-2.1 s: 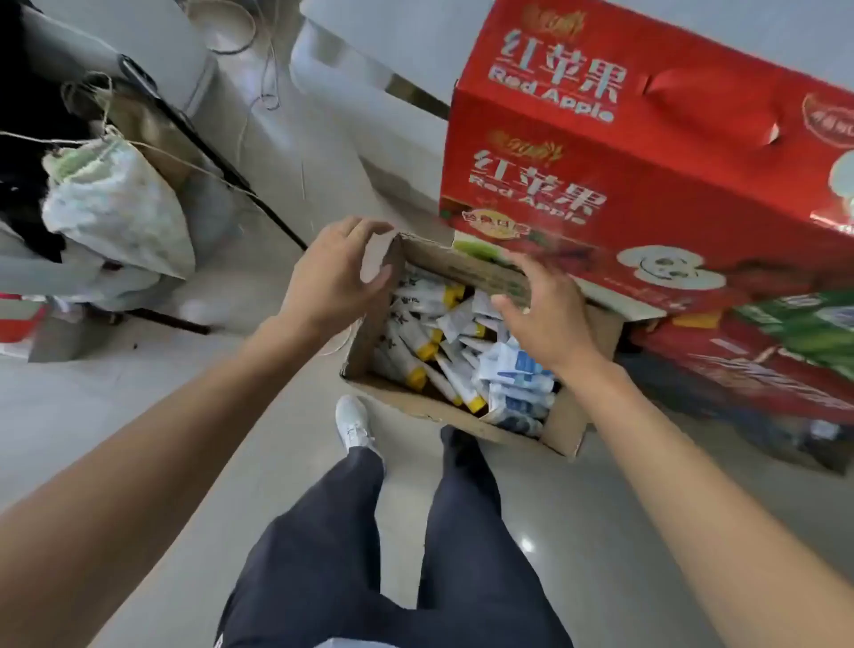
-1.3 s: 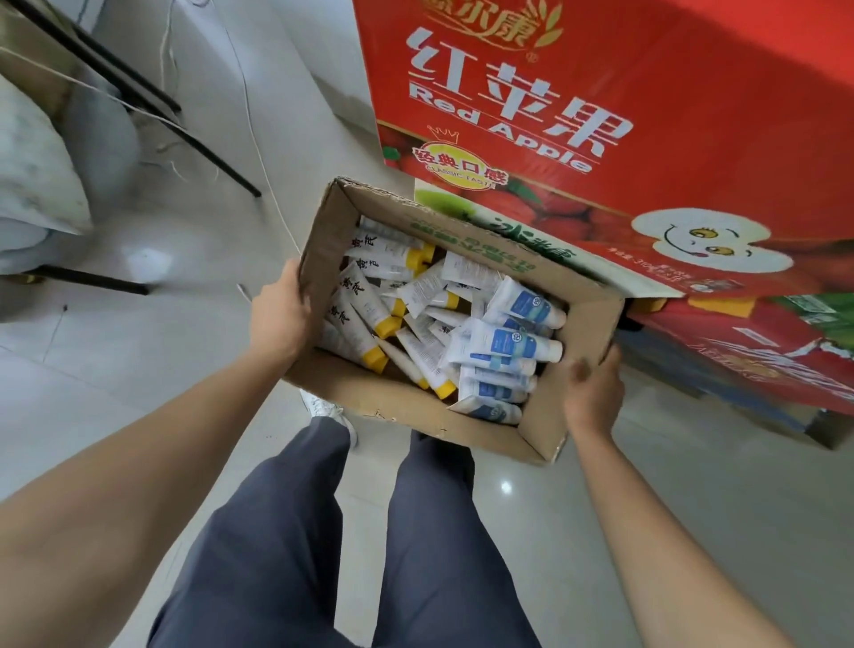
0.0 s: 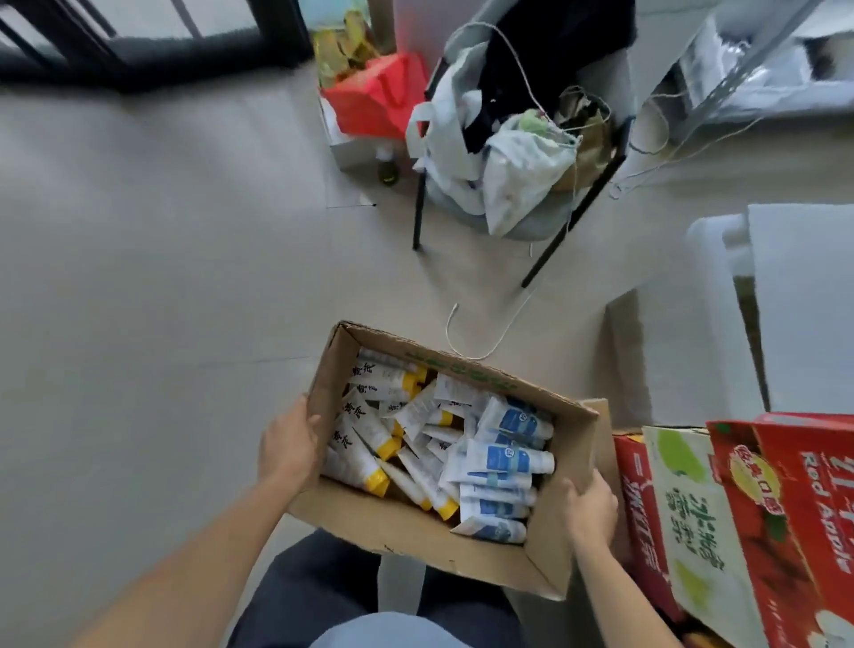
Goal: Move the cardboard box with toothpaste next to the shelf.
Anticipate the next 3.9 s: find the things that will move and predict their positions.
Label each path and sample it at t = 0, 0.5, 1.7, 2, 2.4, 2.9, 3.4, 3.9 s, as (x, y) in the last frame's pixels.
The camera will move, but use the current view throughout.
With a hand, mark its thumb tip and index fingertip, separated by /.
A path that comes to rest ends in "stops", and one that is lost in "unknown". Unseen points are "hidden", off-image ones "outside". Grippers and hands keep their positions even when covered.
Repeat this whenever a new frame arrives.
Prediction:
open cardboard box of toothpaste: (443, 457) (245, 408) outside outside outside outside outside outside
blue and white toothpaste tube: (508, 458) (287, 369) outside outside outside outside outside outside
blue and white toothpaste tube: (516, 421) (294, 329) outside outside outside outside outside outside
left hand: (307, 418)/(309, 417) (90, 469)/(85, 473) outside outside outside outside outside outside
right hand: (569, 484)/(572, 475) (380, 351)/(388, 343) outside outside outside outside outside outside

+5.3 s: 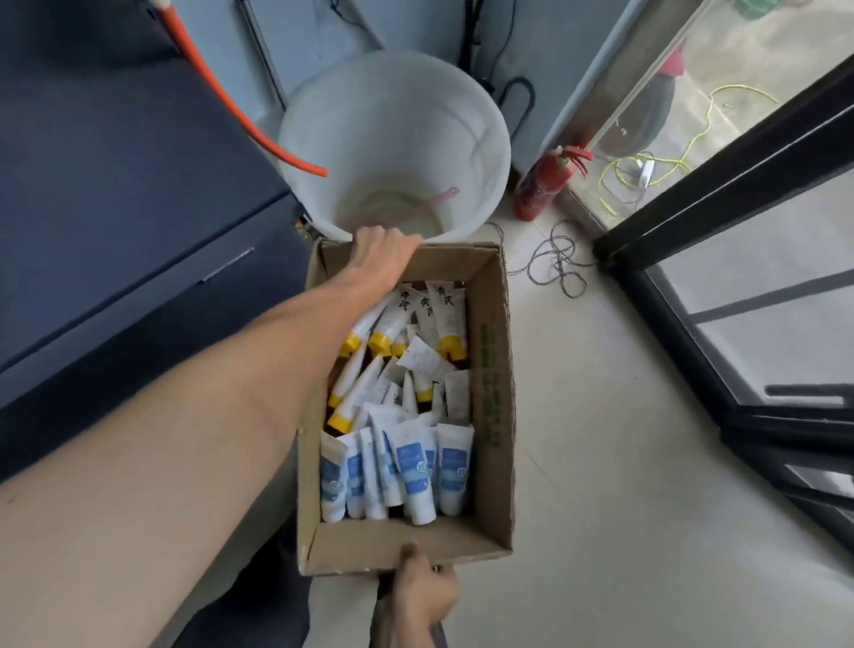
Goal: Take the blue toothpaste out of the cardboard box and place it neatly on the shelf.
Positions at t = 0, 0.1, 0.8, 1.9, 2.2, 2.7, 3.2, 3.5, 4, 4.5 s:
open cardboard box of toothpaste: (404, 405) (404, 403) (398, 388) stops
blue and white toothpaste tube: (414, 468) (412, 467) (400, 464) (327, 459) (10, 526) hidden hidden hidden hidden hidden
blue and white toothpaste tube: (454, 468) (451, 467) (435, 462) (396, 437) (83, 570) hidden hidden hidden hidden hidden

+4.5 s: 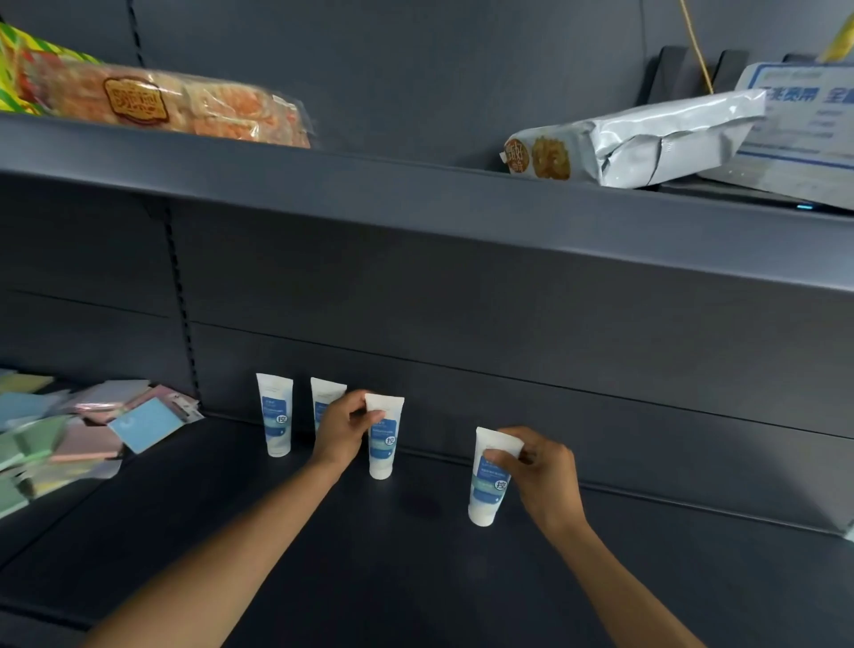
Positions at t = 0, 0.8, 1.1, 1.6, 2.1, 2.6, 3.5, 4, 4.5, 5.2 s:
blue and white toothpaste tube: (491, 477) (449, 438) stops
left hand: (380, 414)/(381, 411) (383, 411)/(386, 403) (384, 410)/(386, 402) (383, 413)/(388, 407) (381, 424)/(383, 413) (408, 445)/(407, 406) outside outside outside outside
right hand: (491, 455)/(491, 444) (449, 422)/(445, 409) (439, 420)/(438, 409) (439, 429)/(442, 415) (442, 432)/(448, 397) (493, 462)/(498, 431) outside outside outside outside

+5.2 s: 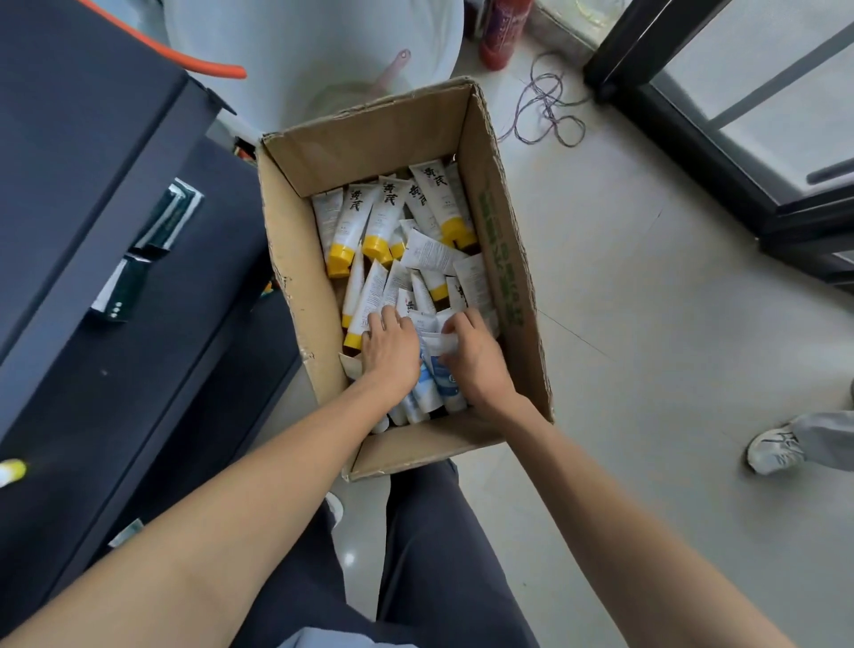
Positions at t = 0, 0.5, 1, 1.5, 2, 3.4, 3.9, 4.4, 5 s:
blue and white toothpaste tube: (423, 385) (424, 379) (429, 371) (365, 343) hidden hidden hidden hidden hidden
blue and white toothpaste tube: (444, 371) (454, 369) (456, 373) (427, 315) hidden hidden hidden hidden hidden
left hand: (413, 357)/(401, 322) (406, 347)/(395, 301) (423, 346)/(418, 333) (355, 309)/(367, 291) outside unknown
right hand: (444, 362)/(447, 339) (453, 359)/(453, 341) (455, 364)/(454, 350) (432, 299)/(430, 275) unknown

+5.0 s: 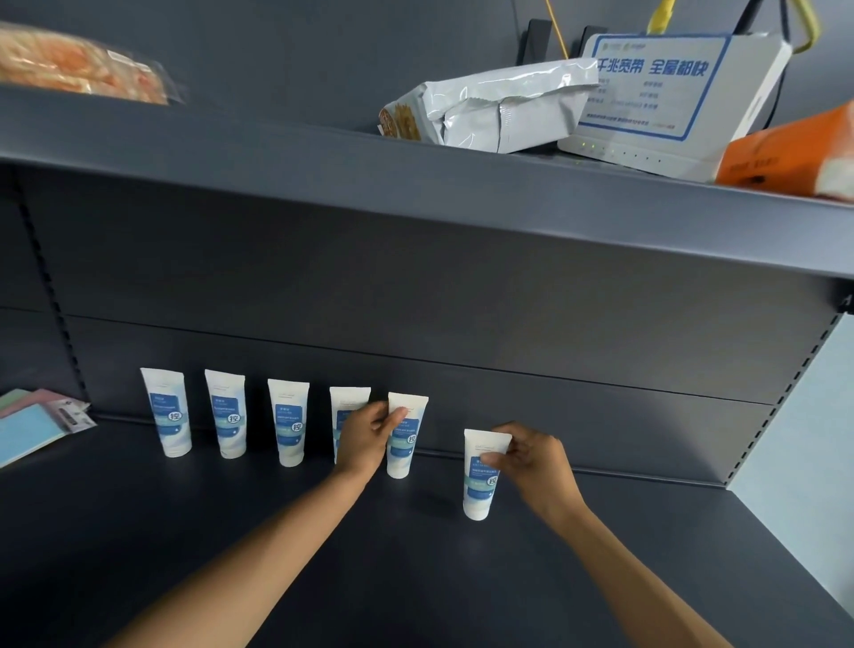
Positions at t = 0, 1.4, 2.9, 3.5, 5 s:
blue and white toothpaste tube: (483, 473) (464, 444) (457, 438) stops
left hand: (403, 412)/(399, 428) (468, 469)/(466, 454) outside outside outside
right hand: (484, 461)/(488, 449) (472, 431)/(475, 419) outside outside outside

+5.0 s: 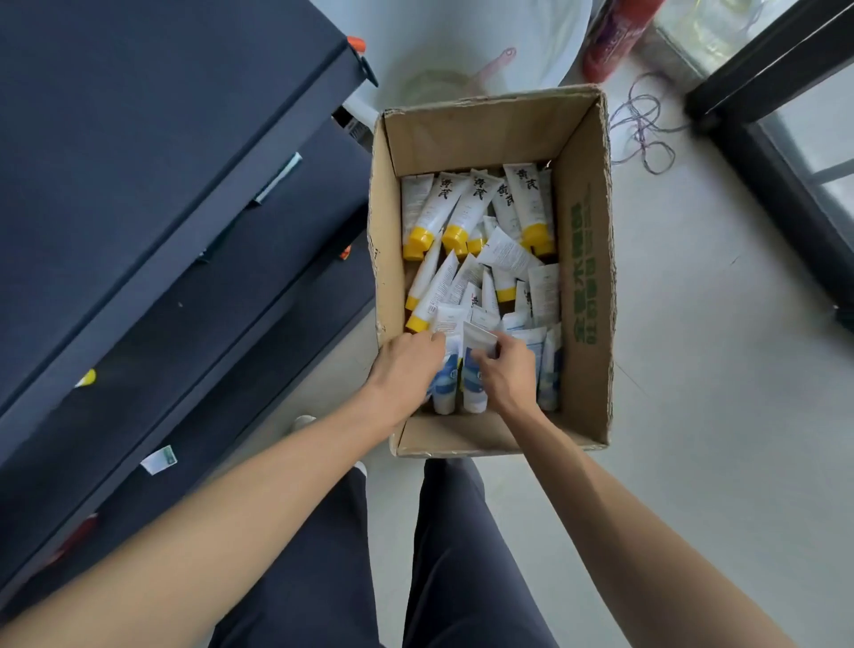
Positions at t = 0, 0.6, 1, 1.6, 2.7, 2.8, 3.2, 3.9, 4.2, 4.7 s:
blue and white toothpaste tube: (444, 371) (420, 354) hidden hidden hidden hidden hidden hidden hidden hidden
blue and white toothpaste tube: (476, 367) (490, 289) hidden hidden hidden hidden hidden hidden hidden hidden
left hand: (416, 362)/(431, 348) (408, 325)/(410, 319) unknown
right hand: (475, 354)/(476, 352) (489, 277)/(491, 270) unknown

